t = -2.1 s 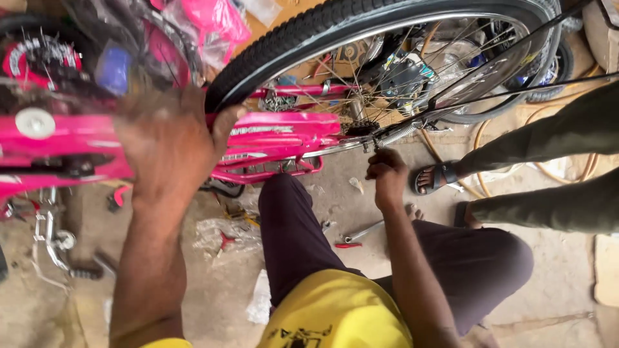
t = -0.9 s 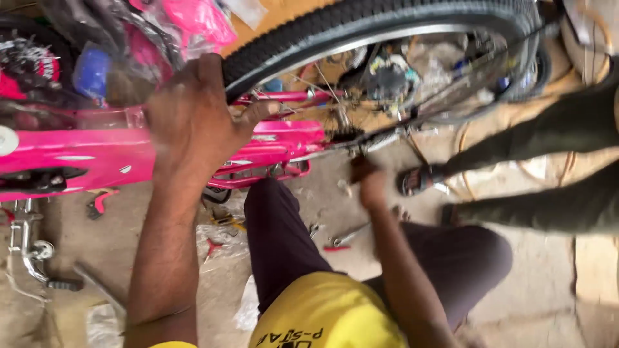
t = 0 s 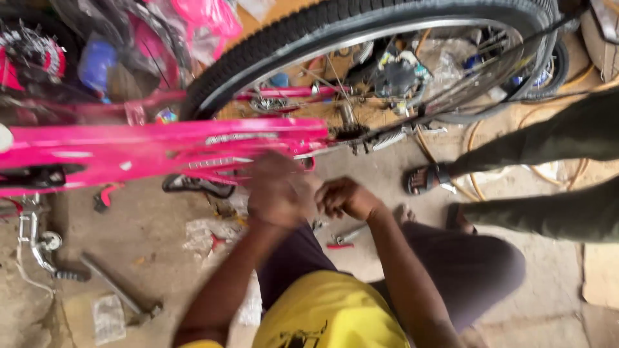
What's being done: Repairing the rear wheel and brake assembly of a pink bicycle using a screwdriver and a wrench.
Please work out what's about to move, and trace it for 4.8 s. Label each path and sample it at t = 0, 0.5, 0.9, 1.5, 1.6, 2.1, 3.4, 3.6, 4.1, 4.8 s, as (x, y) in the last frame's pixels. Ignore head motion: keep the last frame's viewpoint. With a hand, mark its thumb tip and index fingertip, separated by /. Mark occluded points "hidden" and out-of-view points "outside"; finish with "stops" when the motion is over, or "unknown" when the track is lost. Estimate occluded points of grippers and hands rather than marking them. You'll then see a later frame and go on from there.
silver ring wrench: (352, 233) (352, 233) (353, 248) (333, 251) (338, 252) (332, 239) (350, 205) (388, 190) (356, 200) (368, 196)
left hand: (307, 169)/(302, 169) (362, 162)/(362, 171) (360, 180)/(355, 178) (359, 175)/(356, 179) (362, 174)/(356, 179) (362, 175)/(357, 175) (343, 204)/(330, 167) (312, 188)/(283, 137) (285, 105)/(240, 70) (283, 86)/(235, 73)
right hand: (333, 197)/(327, 194) (353, 238)/(346, 228) (346, 233)/(337, 226) (337, 223)/(335, 218) (339, 224)/(336, 218) (337, 224)/(337, 220) (367, 186)/(371, 179) (369, 172)/(374, 167) (362, 170)/(363, 165) (365, 165)/(347, 155)

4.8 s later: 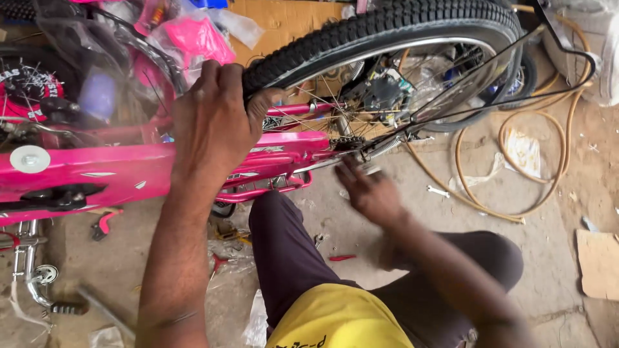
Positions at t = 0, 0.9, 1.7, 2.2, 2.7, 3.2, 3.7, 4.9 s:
silver ring wrench: (366, 169) (396, 165) (389, 213) (388, 216) (387, 215) (382, 212) (395, 192) (367, 175)
left hand: (282, 94)/(237, 85) (274, 98)/(231, 74) (353, 162)/(357, 168) (330, 171)/(331, 174) (339, 171)/(341, 174) (345, 157)/(341, 164) (323, 191)/(324, 181) (272, 119)/(228, 92)
right hand: (357, 169)/(339, 162) (382, 169)/(374, 170) (390, 210)/(385, 213) (390, 210)/(388, 213) (382, 210)/(380, 209) (375, 206)/(375, 206) (382, 189)/(388, 186) (358, 194)/(365, 186)

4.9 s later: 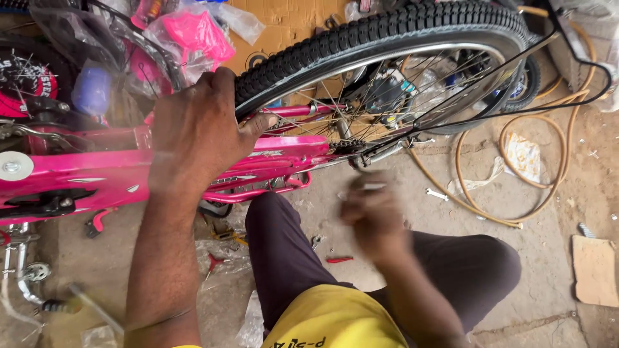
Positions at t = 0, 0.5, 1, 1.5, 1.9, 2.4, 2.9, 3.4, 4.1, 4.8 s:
silver ring wrench: (368, 179) (408, 162) (412, 173) (393, 171) (336, 179) (368, 181) (392, 164) (361, 188) (356, 191) (354, 190)
left hand: (270, 119)/(223, 90) (273, 115)/(231, 91) (275, 112)/(232, 83) (278, 111)/(237, 90) (273, 113)/(233, 91) (277, 112)/(235, 89) (278, 115)/(238, 91) (274, 119)/(237, 93) (275, 115)/(231, 86) (270, 111)/(228, 81)
right hand: (358, 198)/(366, 190) (454, 149)/(457, 147) (381, 185)/(397, 178) (376, 172)/(382, 170) (350, 172)/(334, 176) (365, 177)/(360, 173) (368, 169)/(377, 170) (360, 184)/(355, 187) stops

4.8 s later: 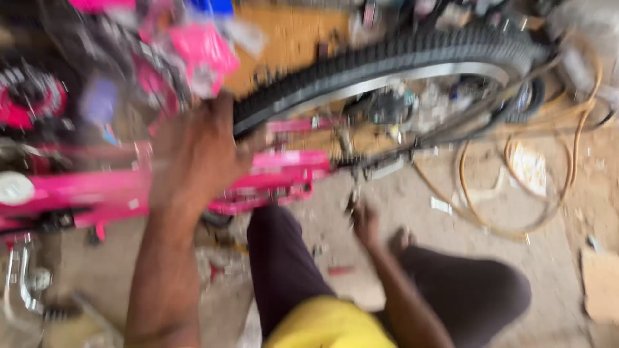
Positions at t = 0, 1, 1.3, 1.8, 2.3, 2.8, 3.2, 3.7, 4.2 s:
silver ring wrench: (354, 205) (390, 180) (393, 178) (339, 217) (337, 190) (391, 183) (320, 196) (389, 179) (367, 199)
right hand: (360, 202)/(353, 203) (362, 186)/(370, 181) (363, 186)/(374, 180) (352, 203)/(339, 208) (345, 189)/(333, 191) (366, 182)/(375, 176) (352, 187)/(329, 197) (363, 180)/(374, 176) (361, 195)/(363, 193)

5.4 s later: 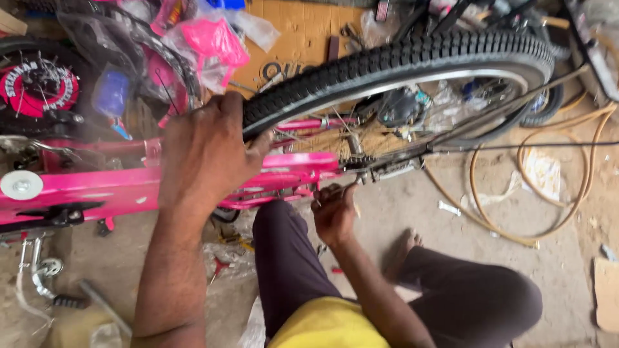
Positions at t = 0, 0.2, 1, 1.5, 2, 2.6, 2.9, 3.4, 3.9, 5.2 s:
silver ring wrench: (331, 191) (355, 204) (364, 195) (394, 178) (359, 198) (413, 170) (421, 170) (399, 177) (344, 188) (394, 172)
bicycle rear wheel with black tire: (372, 116) (372, 116) (372, 116) (372, 116) (372, 116) (372, 116) (372, 116) (372, 116) (372, 116) (366, 99)
left hand: (266, 133)/(231, 112) (265, 128)/(230, 103) (266, 130)/(233, 104) (263, 130)/(234, 109) (276, 122)/(241, 93) (265, 122)/(237, 89) (265, 124)/(236, 86) (265, 125)/(235, 92) (264, 125)/(239, 98) (183, 245)/(153, 239)
right hand: (355, 187)/(335, 191) (361, 202)/(356, 195) (363, 195)/(361, 194) (373, 179)/(382, 180) (361, 199)/(352, 204) (381, 177)/(392, 175) (385, 176)/(393, 170) (380, 176)/(385, 178) (354, 191)/(347, 188) (367, 171)/(381, 174)

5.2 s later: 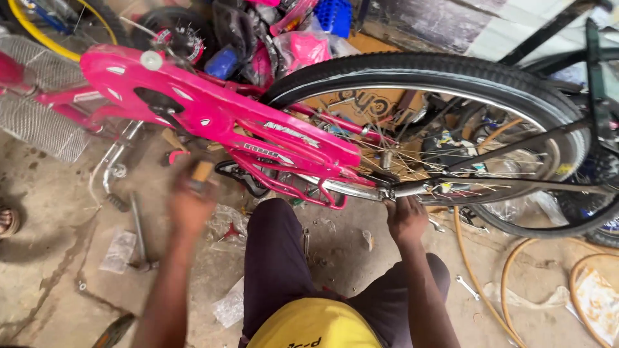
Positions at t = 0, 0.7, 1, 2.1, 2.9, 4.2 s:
black bicycle pedal: (198, 178) (221, 180) outside (240, 171) (234, 174) (19, 103)
bicycle rear wheel with black tire: (411, 137) (409, 134) (404, 142) (412, 137) (407, 137) (397, 132)
left hand: (213, 179)/(196, 163) (229, 182)/(215, 175) (11, 98)/outside (264, 177)/(235, 162) (228, 183)/(232, 189) outside

